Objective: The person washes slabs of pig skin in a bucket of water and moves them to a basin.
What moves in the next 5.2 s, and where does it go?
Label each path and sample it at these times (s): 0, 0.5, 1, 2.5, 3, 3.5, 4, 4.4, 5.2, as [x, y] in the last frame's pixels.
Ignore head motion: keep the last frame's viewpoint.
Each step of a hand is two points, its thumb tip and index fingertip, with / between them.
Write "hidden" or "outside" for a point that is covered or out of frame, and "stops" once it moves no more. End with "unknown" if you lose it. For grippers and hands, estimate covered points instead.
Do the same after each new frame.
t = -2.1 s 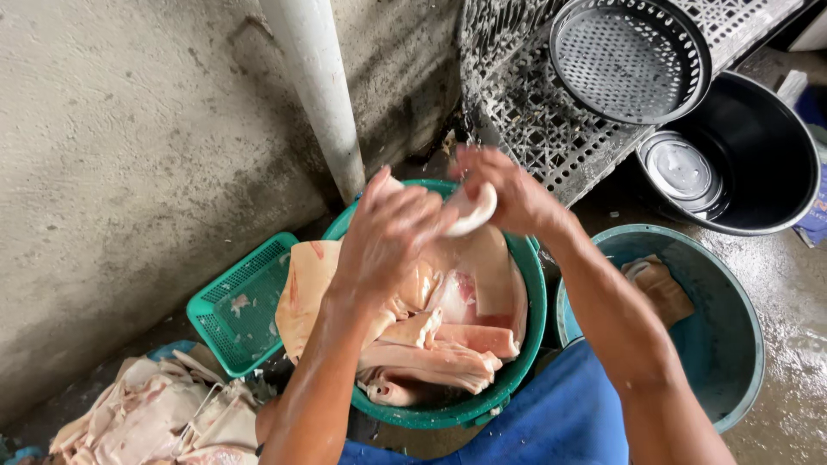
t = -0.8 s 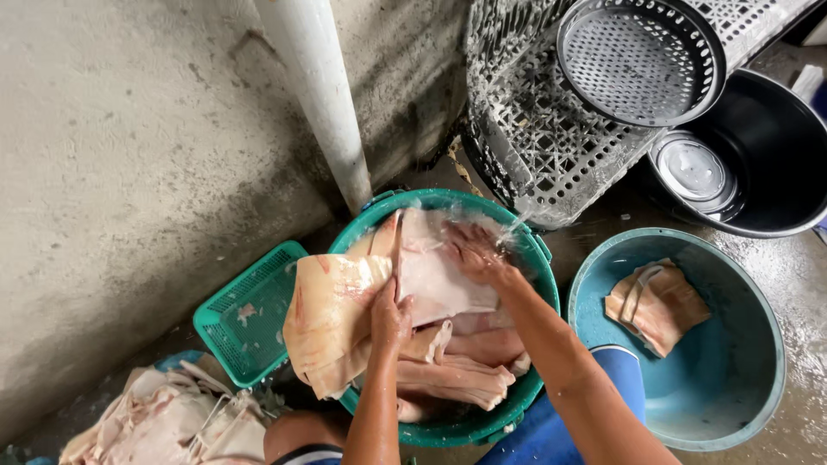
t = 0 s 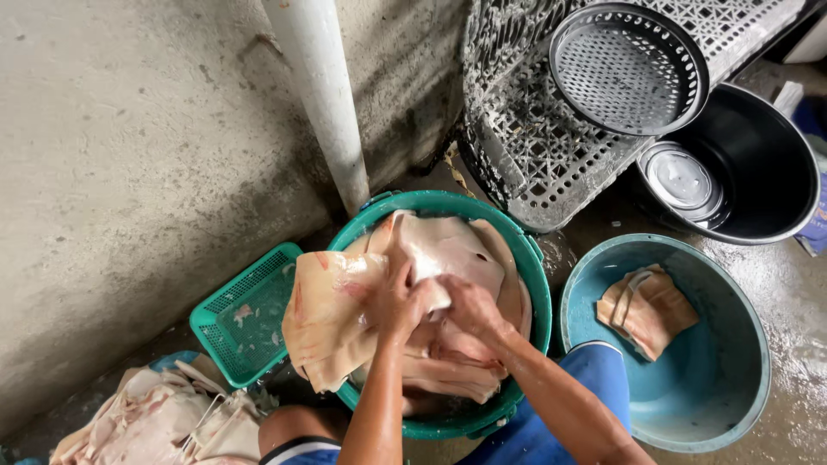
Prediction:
tan pig skin slab with red marks: [332, 314] [292, 322] [323, 364] [264, 269] [350, 266] [353, 265] [331, 287] [325, 287] [321, 283]
pinkish pig skin slab: [442, 258] [384, 235] [338, 287] [393, 248] [414, 291] [432, 271] [427, 270] [433, 268] [434, 267]
left hand: [426, 280]/[416, 259] [321, 257]/[336, 254] [285, 323]/[291, 326] [327, 308]/[316, 256] [375, 298]/[348, 275] [386, 299]/[372, 264] [374, 312]/[372, 287] [371, 312]/[370, 292] [370, 309]/[363, 284]
right hand: [438, 309]/[438, 276] [390, 242]/[386, 226] [370, 288]/[381, 286] [438, 270]/[435, 229] [460, 287]/[456, 287] [475, 284]/[473, 266] [479, 290]/[480, 268] [485, 291]/[485, 273] [491, 293]/[494, 274]

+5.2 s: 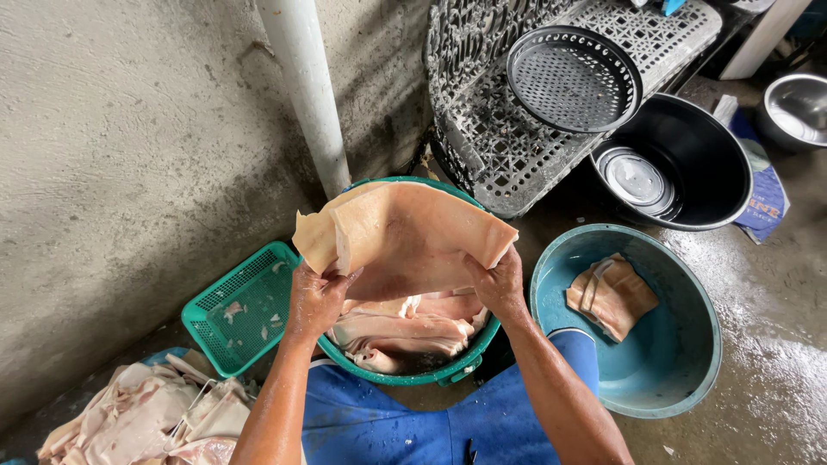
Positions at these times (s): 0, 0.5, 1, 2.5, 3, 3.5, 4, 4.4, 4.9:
tan pig skin slab with red marks: [317, 239] [321, 238] [347, 223] [608, 283] [616, 271] hidden hidden hidden hidden
pinkish pig skin slab: [416, 239] [424, 241] [445, 240] [638, 330] [628, 333] stops
left hand: [360, 269]/[353, 246] [362, 269]/[360, 251] [390, 258]/[388, 234] [604, 322]/[628, 316] [617, 317]/[642, 307] [617, 276]/[643, 245] [484, 205]/[495, 166] [386, 255]/[380, 230] [379, 293]/[375, 263]
right hand: [466, 257]/[468, 239] [469, 258]/[472, 241] [487, 266]/[496, 244] [636, 359]/[658, 355] [638, 337]/[670, 335] [636, 281]/[684, 276] [516, 211]/[552, 178] [416, 262]/[427, 242] [406, 292]/[421, 263]

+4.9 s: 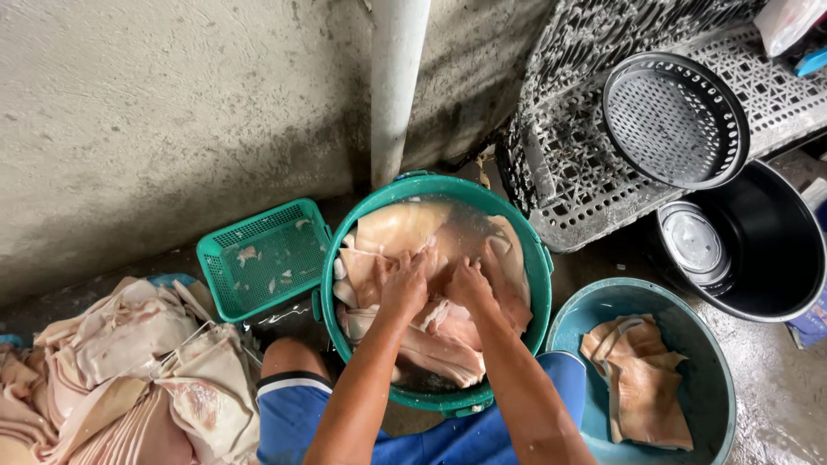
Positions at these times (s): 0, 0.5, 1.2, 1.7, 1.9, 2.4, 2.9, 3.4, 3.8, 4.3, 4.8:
wide tan pig skin slab: hidden [447, 267] [450, 260] [468, 272] [436, 257] [420, 246] [410, 248] [416, 235] [426, 249] [437, 239] [431, 252]
left hand: [420, 278]/[425, 246] [408, 292]/[409, 260] [414, 288]/[421, 260] [441, 255]/[449, 255] [401, 263]/[415, 267] [402, 274]/[393, 257] [407, 282]/[397, 272] [396, 251]/[396, 255] [409, 272]/[397, 243] [388, 253]/[405, 255] [412, 268]/[399, 262]
right hand: [444, 283]/[466, 256] [423, 293]/[440, 254] [475, 262]/[472, 248] [478, 280]/[469, 278] [416, 323]/[414, 302] [441, 235]/[462, 216] [413, 255]/[415, 230] [418, 258]/[423, 225] [419, 233]/[418, 210] [415, 273]/[412, 245] [427, 269]/[426, 253]

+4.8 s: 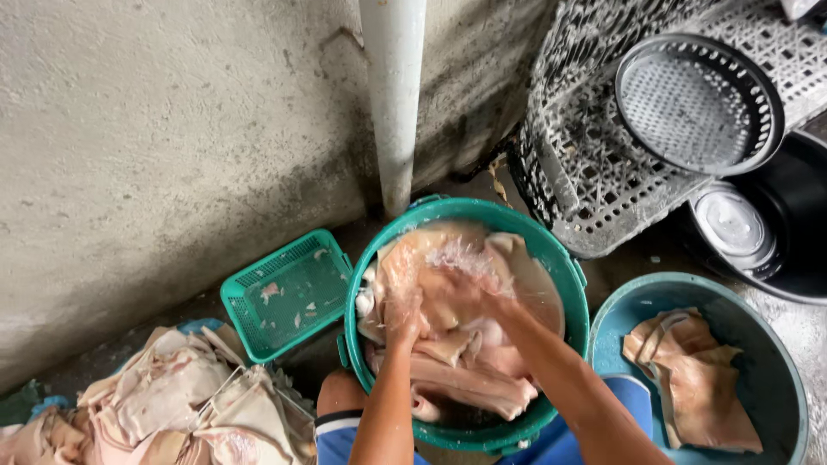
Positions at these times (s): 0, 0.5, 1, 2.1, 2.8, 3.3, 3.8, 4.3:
wide tan pig skin slab: [433, 284] [413, 283] [438, 346] [444, 351] [468, 365] stops
striped tan pig skin slab: hidden hidden [403, 260] [408, 258] [455, 290] [468, 295] [472, 296] [467, 271]
left hand: [419, 296]/[406, 290] [443, 303]/[439, 298] [427, 351]/[414, 325] [438, 327]/[397, 291] [435, 291]/[415, 288] [429, 279]/[424, 277] [421, 283]/[428, 283] [420, 281]/[428, 277]
right hand: [434, 296]/[430, 279] [471, 256]/[474, 253] [404, 268]/[429, 218] [432, 227]/[430, 227] [481, 282]/[501, 260] [434, 316]/[423, 292] [438, 279]/[429, 258] [484, 288]/[484, 271]

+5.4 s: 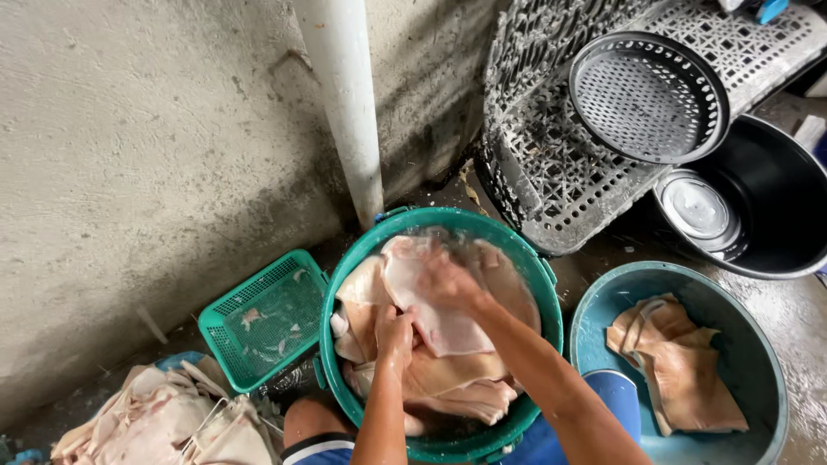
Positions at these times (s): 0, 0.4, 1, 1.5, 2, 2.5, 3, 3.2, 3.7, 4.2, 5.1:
wide tan pig skin slab: [446, 372] [446, 372] [446, 372] [446, 372] [450, 374] [443, 372] [384, 385] [403, 379] [416, 374] stops
striped tan pig skin slab: [437, 294] [439, 294] [444, 288] [446, 269] [423, 304] [424, 319] [365, 323] [370, 320] [350, 326] stops
pig skin slab with red-patched underside: hidden hidden hidden hidden hidden [465, 271] [465, 271] [465, 271] [453, 267] [455, 286] [443, 280]
left hand: [414, 312]/[414, 304] [400, 305]/[413, 308] [411, 301]/[410, 299] [411, 302]/[413, 295] [358, 302]/[380, 292] [400, 329]/[376, 325] [328, 334]/[295, 319] [377, 335]/[349, 309] [450, 340]/[437, 324] [467, 349]/[451, 319] [433, 313]/[415, 288]
right hand: [431, 278]/[428, 254] [428, 282]/[418, 263] [435, 310]/[439, 296] [455, 296]/[455, 281] [454, 279]/[437, 264] [462, 309]/[483, 294] [406, 322]/[411, 299] [435, 311]/[435, 283] [446, 309]/[436, 277] [475, 346]/[478, 335] [472, 291]/[476, 277]

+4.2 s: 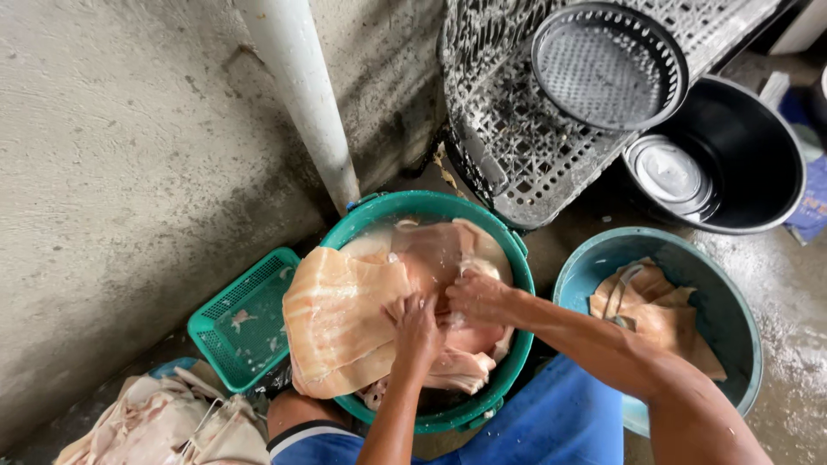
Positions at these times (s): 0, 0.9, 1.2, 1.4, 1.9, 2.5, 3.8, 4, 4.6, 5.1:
pig skin slab with red-patched underside: [430, 261] [418, 255] [400, 258] [408, 265] [400, 270] [408, 278] [426, 259] [421, 257] stops
left hand: [451, 323]/[434, 295] [415, 291]/[396, 268] [390, 279]/[361, 268] [392, 297]/[369, 278] [381, 292]/[372, 292] [386, 290]/[385, 292] [382, 269]/[383, 264] [398, 269]/[392, 273] [387, 268]/[380, 271] [379, 269]/[384, 277]
right hand: [459, 320]/[461, 309] [453, 267]/[456, 252] [416, 259]/[423, 238] [420, 257]/[427, 231] [405, 259]/[402, 239] [394, 273]/[394, 251] [456, 225]/[448, 209] [426, 253]/[436, 227] [400, 278]/[387, 261] [413, 270]/[410, 257]

